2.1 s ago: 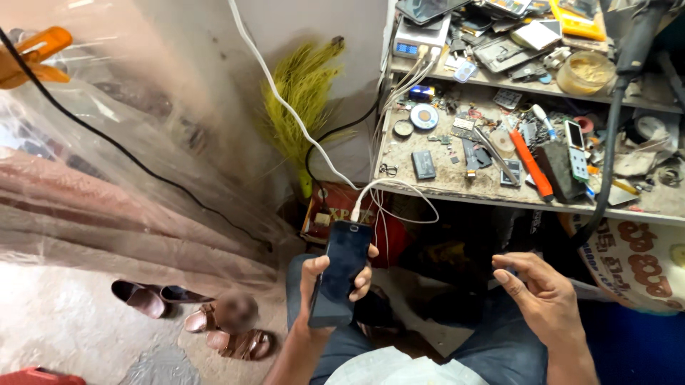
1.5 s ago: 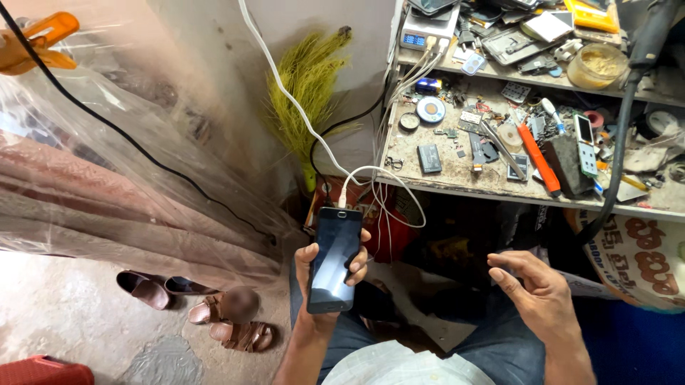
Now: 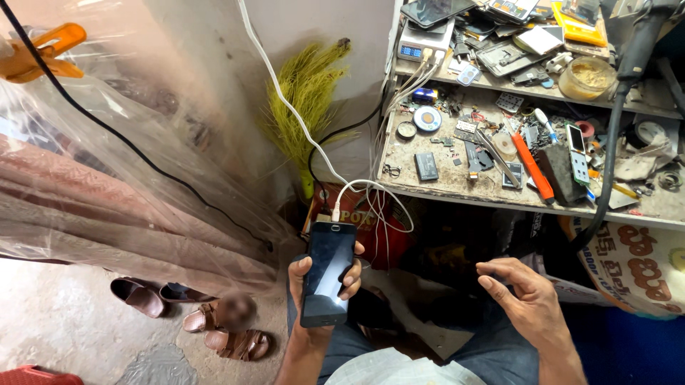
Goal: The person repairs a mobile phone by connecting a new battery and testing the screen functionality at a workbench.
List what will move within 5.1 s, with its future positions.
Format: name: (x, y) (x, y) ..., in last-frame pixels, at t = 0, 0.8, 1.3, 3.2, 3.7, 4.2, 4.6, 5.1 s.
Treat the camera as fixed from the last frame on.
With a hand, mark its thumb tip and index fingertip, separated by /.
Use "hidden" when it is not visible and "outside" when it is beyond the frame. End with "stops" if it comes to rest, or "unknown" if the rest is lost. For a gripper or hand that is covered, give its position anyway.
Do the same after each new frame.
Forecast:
black smartphone with exposed battery: (327, 274) (327, 275) (325, 275) (326, 277) (326, 280) (340, 276) (377, 289) (386, 315)
white charging cable: (378, 187) (378, 187) (376, 188) (375, 189) (375, 190) (372, 192) (394, 203) (390, 212)
left hand: (304, 259)/(350, 242) (303, 260)/(349, 241) (302, 260)/(347, 241) (302, 260)/(350, 241) (303, 264)/(348, 243) (337, 282)/(357, 248) (393, 297)/(369, 252) (380, 282)/(381, 271)

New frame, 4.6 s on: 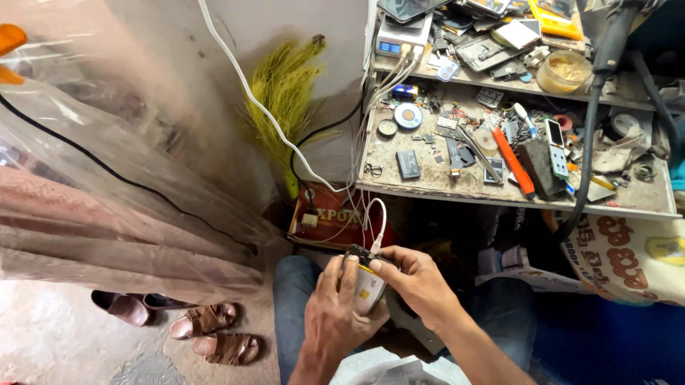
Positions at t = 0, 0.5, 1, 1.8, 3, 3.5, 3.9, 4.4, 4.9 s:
black smartphone with exposed battery: (363, 289) (373, 315) (376, 329) (382, 336) stops
white charging cable: (377, 201) (374, 210) (369, 222) (363, 230) (361, 234) stops
left hand: (379, 296)/(353, 253) (366, 282)/(367, 271) (361, 286)/(370, 285) (372, 299)/(375, 299) (375, 302)/(378, 303) (372, 302)/(374, 303) (375, 305)/(378, 304) stops
right hand: (374, 265)/(366, 260) (387, 277)/(377, 273) (416, 273)/(400, 269) (400, 297)/(394, 290) (404, 299)/(396, 294) stops

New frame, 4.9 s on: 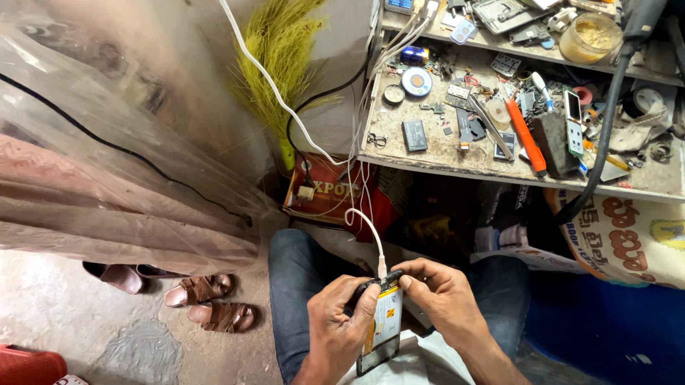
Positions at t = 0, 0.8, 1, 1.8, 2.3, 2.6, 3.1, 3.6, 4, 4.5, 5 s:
black smartphone with exposed battery: (382, 321) (385, 320) (386, 320) (384, 320) (385, 321) (385, 324) (378, 322) (385, 313) (385, 312) (388, 308) (389, 301)
white charging cable: (359, 212) (356, 213) (357, 214) (354, 213) (354, 214) (360, 214) (357, 211) (374, 204) (374, 203) (375, 203) (372, 198)
left hand: (377, 290)/(380, 287) (380, 295)/(379, 286) (382, 296)/(380, 287) (378, 294)/(377, 285) (377, 297)/(377, 287) (380, 298)/(379, 291) (371, 287)/(373, 284) (364, 290)/(373, 274) (361, 282)/(371, 274) (365, 279)/(373, 273) (363, 275)/(371, 268)

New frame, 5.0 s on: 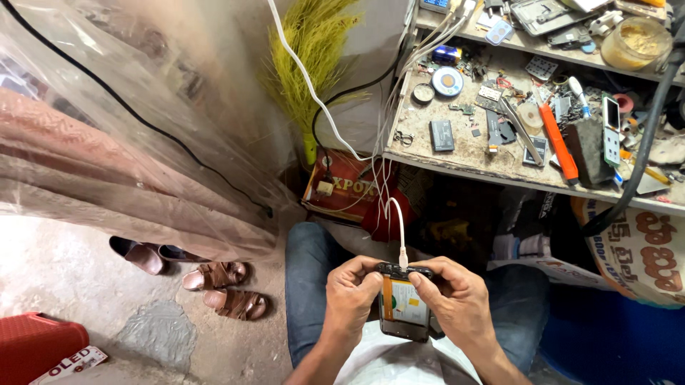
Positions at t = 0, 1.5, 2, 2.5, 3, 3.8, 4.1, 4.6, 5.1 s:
black smartphone with exposed battery: (404, 304) (388, 338) (388, 342) (384, 343) (401, 341) (401, 337) (375, 342) (374, 322) (380, 315)
white charging cable: (393, 200) (398, 244) (400, 247) (402, 249) (401, 252) (401, 252) (401, 249) (428, 235) (424, 224)
left hand: (379, 276)/(388, 270) (401, 310)/(399, 301) (399, 312)/(398, 304) (394, 312)/(396, 308) (397, 316)/(394, 318) (396, 316)/(398, 311) (392, 310)/(393, 305) (378, 284)/(388, 281) (375, 275)/(383, 274)
right hand: (413, 279)/(410, 272) (410, 302)/(403, 296) (407, 306)/(409, 304) (407, 314)/(407, 306) (406, 319)/(408, 313) (404, 315)/(406, 310) (408, 308)/(404, 304) (433, 290)/(435, 282) (401, 307)/(402, 312)

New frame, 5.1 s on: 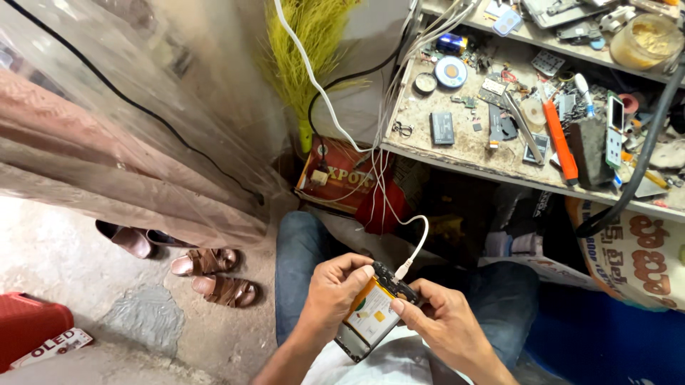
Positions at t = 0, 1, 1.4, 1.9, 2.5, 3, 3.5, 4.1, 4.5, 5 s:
black smartphone with exposed battery: (374, 311) (383, 306) (389, 305) (388, 304) (387, 307) (386, 302) (390, 302) (408, 287) (411, 282) (411, 281)
white charging cable: (421, 218) (420, 207) (427, 206) (423, 206) (421, 209) (420, 210) (423, 212) (451, 203) stops
left hand: (369, 270)/(377, 269) (370, 270)/(379, 266) (377, 273)/(379, 258) (372, 273)/(380, 262) (377, 272)/(382, 262) (374, 268)/(374, 247) (382, 270)/(376, 244) (418, 294)/(404, 252) (427, 308)/(408, 251) (430, 322)/(407, 245)
right hand: (395, 304)/(396, 308) (405, 297)/(403, 298) (411, 298)/(408, 298) (407, 301)/(413, 302) (405, 301)/(410, 302) (409, 292)/(409, 298) (410, 290)/(410, 296) (433, 274)/(426, 280) stops

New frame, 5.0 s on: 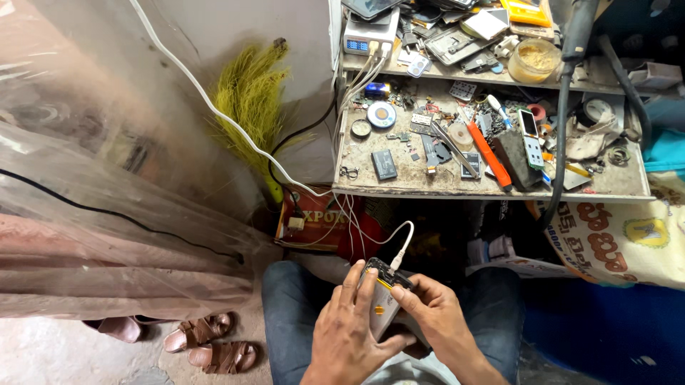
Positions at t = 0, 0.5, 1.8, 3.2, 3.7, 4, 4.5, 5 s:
black smartphone with exposed battery: (381, 302) (324, 311) (357, 309) (393, 295) (419, 182) (419, 163) stops
white charging cable: (406, 224) (392, 215) (394, 236) (466, 328) (393, 273) (385, 261) stops
left hand: (404, 338)/(369, 269) (324, 315)/(352, 275) (362, 341)/(358, 281) (396, 310)/(438, 267) (363, 302)/(352, 256) (337, 318)/(335, 283) (341, 321)/(343, 289) (323, 331)/(321, 301)
right hand: (397, 292)/(394, 296) (404, 288)/(395, 285) (390, 264)/(375, 257) (433, 295)/(418, 298) (445, 212)/(431, 214) (433, 192)/(423, 192) (430, 190)/(439, 181) (469, 249)/(473, 239)

